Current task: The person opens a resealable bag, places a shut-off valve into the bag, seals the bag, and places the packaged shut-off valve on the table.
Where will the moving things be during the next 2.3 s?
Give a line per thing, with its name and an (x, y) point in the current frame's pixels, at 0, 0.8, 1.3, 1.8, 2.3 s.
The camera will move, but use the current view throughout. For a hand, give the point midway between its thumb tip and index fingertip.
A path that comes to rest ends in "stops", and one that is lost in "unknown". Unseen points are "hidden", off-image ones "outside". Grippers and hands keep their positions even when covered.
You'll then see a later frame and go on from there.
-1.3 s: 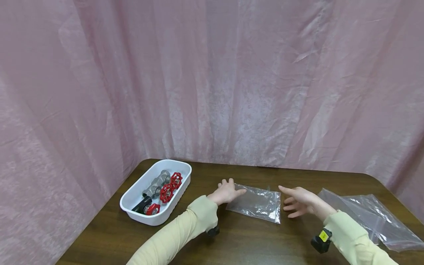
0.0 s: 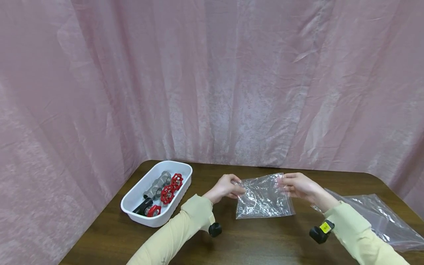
clear resealable bag: (264, 197) (258, 193) (259, 189) (261, 190) (265, 189)
left hand: (241, 187) (247, 181) (246, 177) (255, 168) (255, 169)
right hand: (275, 181) (271, 172) (272, 177) (268, 173) (264, 172)

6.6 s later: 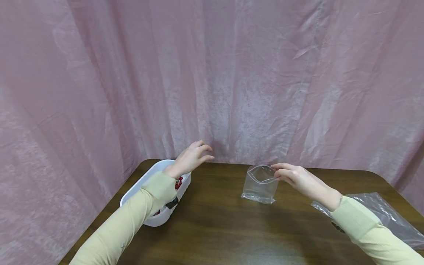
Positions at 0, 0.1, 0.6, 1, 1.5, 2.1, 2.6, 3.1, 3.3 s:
metal shut-off valve with red handwheel: (178, 181) (178, 181) (178, 181) (174, 180) (174, 180) (171, 177) (167, 167) (168, 162) (172, 159)
left hand: (211, 156) (204, 155) (183, 164) (182, 175) (177, 176) (173, 168) (168, 162) (173, 164) (173, 161)

